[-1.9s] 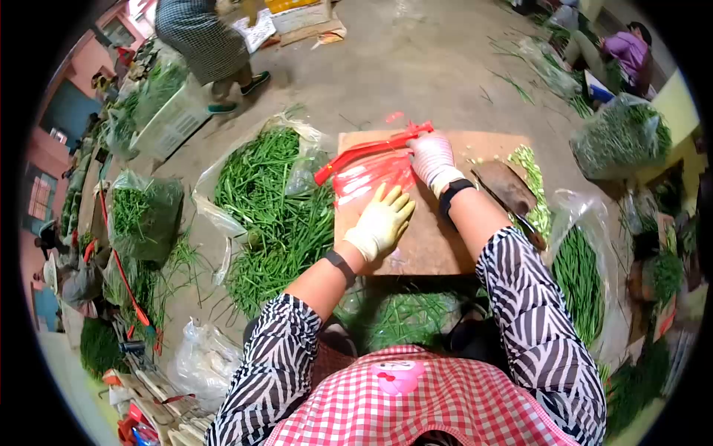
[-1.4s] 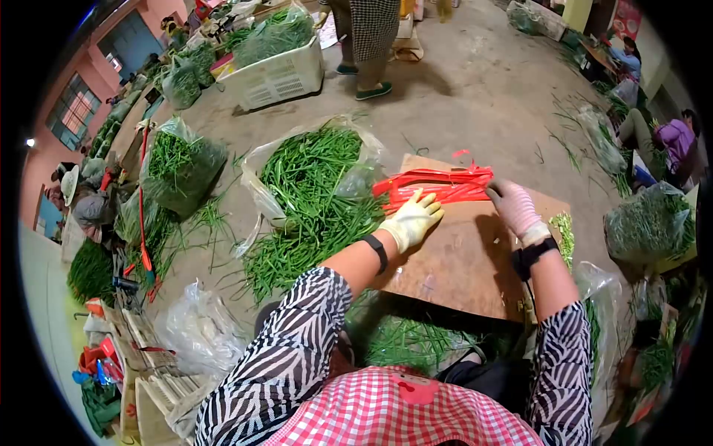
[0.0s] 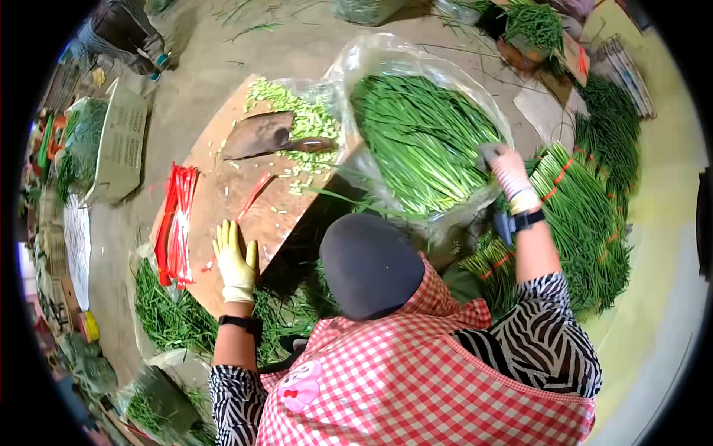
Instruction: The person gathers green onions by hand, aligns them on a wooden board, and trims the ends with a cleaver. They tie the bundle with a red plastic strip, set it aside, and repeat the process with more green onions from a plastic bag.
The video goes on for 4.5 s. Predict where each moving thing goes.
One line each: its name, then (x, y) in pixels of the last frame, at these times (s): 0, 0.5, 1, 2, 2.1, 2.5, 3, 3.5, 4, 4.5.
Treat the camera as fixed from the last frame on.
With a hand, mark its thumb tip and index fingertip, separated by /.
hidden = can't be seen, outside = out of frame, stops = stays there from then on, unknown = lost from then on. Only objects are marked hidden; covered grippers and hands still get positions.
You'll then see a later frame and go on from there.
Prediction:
bunch of green onions: hidden (429, 174) (415, 171) (436, 164) (438, 160) (373, 69) (238, 235) (215, 266) (328, 276) (372, 254)
left hand: (252, 243)/(232, 222) (253, 243)/(235, 222) (254, 242)/(237, 220) (426, 175)/(459, 132) (426, 170)/(455, 130) (366, 39)/(366, 1) (169, 139)/(137, 59) (184, 271)/(206, 225) (293, 257)/(318, 253) (329, 233)/(363, 244)
right hand: (479, 152)/(477, 148) (440, 191)/(466, 176) (430, 198)/(444, 191) (453, 156)/(428, 159) (456, 132)/(430, 155) (466, 68)/(425, 73) (164, 196)/(163, 147) (190, 284)/(184, 268) (307, 300)/(303, 265) (326, 250)/(341, 259)

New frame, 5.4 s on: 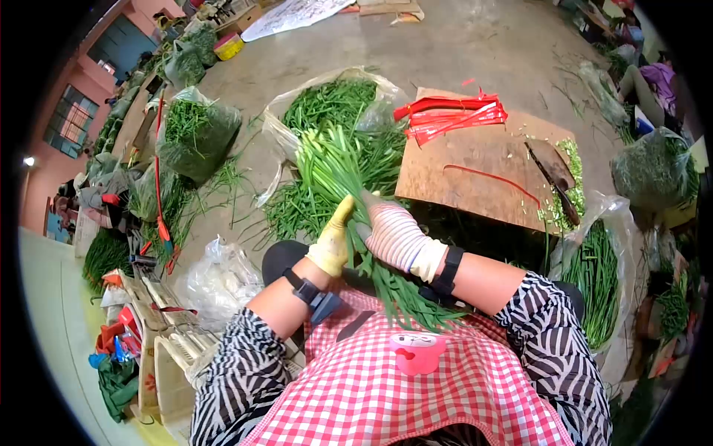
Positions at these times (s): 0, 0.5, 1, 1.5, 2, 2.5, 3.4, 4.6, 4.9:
bunch of green onions: (359, 217) (388, 186) (454, 174) (450, 174) (429, 194) (437, 191) (445, 202) (440, 201) (453, 208)
left hand: (352, 196)/(376, 198) (391, 191)/(406, 172) (443, 222)/(455, 203) (452, 249)/(461, 219) (412, 247)/(424, 231) (419, 245)/(432, 226) (423, 252)/(434, 236) (417, 249)/(425, 241) (424, 260)/(426, 250)
right hand: (360, 227)/(366, 196) (419, 183)/(421, 154) (440, 189)/(445, 160) (437, 165)/(432, 161) (514, 141)/(511, 131) (534, 213)/(533, 174) (513, 193)/(509, 190) (587, 211)/(571, 201) (547, 184)/(553, 152)

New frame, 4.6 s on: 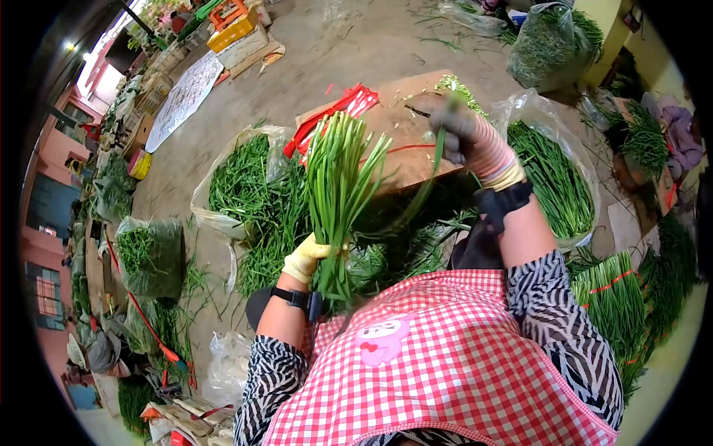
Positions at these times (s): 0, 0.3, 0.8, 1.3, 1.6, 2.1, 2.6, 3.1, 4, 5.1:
bunch of green onions: (336, 204) (349, 203) (343, 202) (346, 204) (341, 205) (345, 203) (347, 204) (352, 208) (346, 201) (359, 210)
left hand: (339, 252)/(347, 241) (347, 257)/(351, 249) (346, 251)/(351, 244) (347, 253)/(355, 242) (341, 254)/(350, 242) (345, 253)/(354, 241) (344, 257)/(352, 245) (341, 268)/(352, 256) (350, 253)/(357, 234) (359, 258)/(368, 235)
right hand: (440, 128)/(426, 131) (398, 134)/(390, 105) (427, 164)/(425, 149) (382, 163)/(383, 155) (445, 107)/(443, 109) (385, 161)/(383, 145) (426, 146)/(428, 133) (402, 116)/(395, 132) (380, 162)/(361, 132) (380, 143)/(381, 139)

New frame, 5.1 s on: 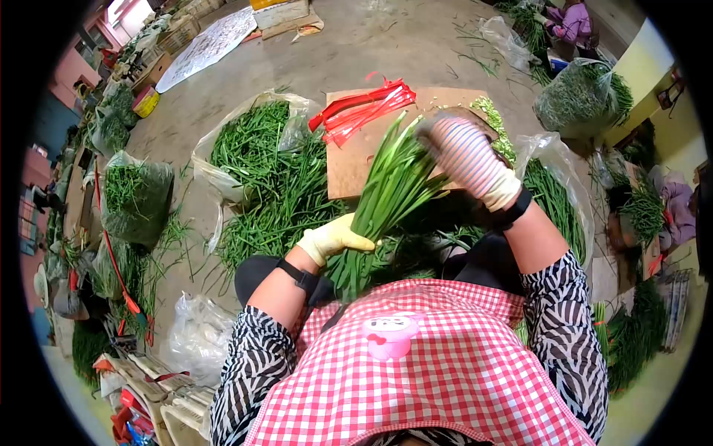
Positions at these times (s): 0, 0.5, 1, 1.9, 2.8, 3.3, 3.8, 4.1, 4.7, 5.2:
bunch of green onions: (384, 201) (383, 199) (390, 197) (386, 191) (389, 187) (396, 197) (402, 197) (376, 194) (357, 166) (327, 174)
left hand: (374, 248)/(385, 228) (377, 242)/(385, 221) (376, 248)/(388, 222) (371, 243)/(379, 220) (370, 233)/(376, 206) (372, 243)/(380, 216) (377, 249)/(389, 222) (366, 245)/(378, 227) (366, 211)/(364, 195) (339, 201)/(346, 183)
right hand: (429, 144)/(430, 139) (420, 165)/(413, 145) (460, 89)/(455, 87) (422, 141)/(418, 126) (440, 137)/(439, 106) (444, 165)/(418, 141) (461, 146)/(453, 134) (534, 84)/(528, 75) (375, 142)/(393, 136) (445, 157)/(452, 156)

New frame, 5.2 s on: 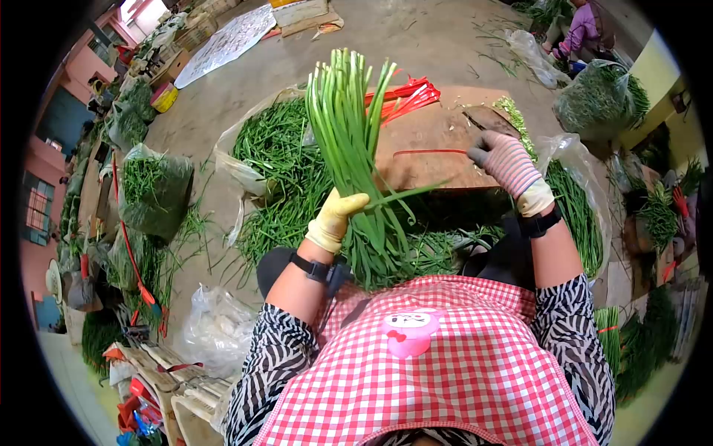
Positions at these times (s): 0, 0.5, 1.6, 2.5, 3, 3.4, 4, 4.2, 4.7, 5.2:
bunch of green onions: (354, 167) (407, 132) (389, 172) (378, 179) (405, 184) (411, 185) (406, 183) (404, 184) (404, 189) (400, 193)
left hand: (367, 195)/(373, 178) (398, 175)/(379, 137) (395, 228)/(415, 215) (389, 222)/(397, 204) (402, 242)/(415, 211) (403, 240)/(416, 222) (406, 226)/(414, 202) (401, 231)/(411, 206) (407, 235)/(416, 214) (403, 236)/(411, 215)
right hand: (472, 154)/(479, 153) (397, 147)/(389, 133) (394, 197)/(392, 188) (443, 188)/(436, 183) (435, 112)/(428, 79) (452, 96)/(452, 91) (441, 136)/(442, 136) (480, 98)/(478, 104) (433, 148)/(445, 128) (450, 113)/(451, 104)

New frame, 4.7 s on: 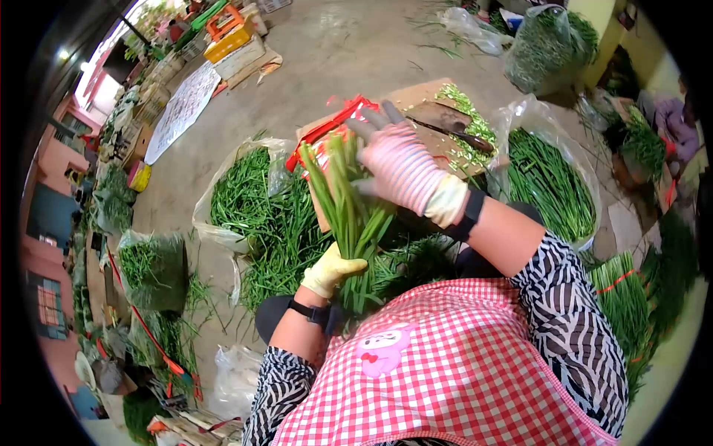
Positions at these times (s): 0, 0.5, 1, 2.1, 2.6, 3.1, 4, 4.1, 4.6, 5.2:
bunch of green onions: (354, 221) (351, 226) (367, 221) (371, 222) (350, 212) (345, 218) (340, 223) (340, 221) (329, 214) (348, 186)
left hand: (368, 264)/(374, 240) (364, 265)/(370, 242) (368, 271)/(377, 246) (363, 279)/(377, 246) (355, 267)/(363, 238) (347, 271)/(361, 251) (350, 256)/(361, 232) (350, 257)/(362, 233) (341, 254)/(350, 226) (373, 220)/(342, 189)
right hand: (360, 179)/(367, 155) (361, 142)/(362, 131) (385, 144)/(380, 125) (434, 29)/(431, 33) (434, 156)/(437, 153) (380, 135)/(385, 134) (333, 164)/(338, 173) (349, 141)/(345, 147) (513, 88)/(495, 75) (330, 201)/(332, 191)

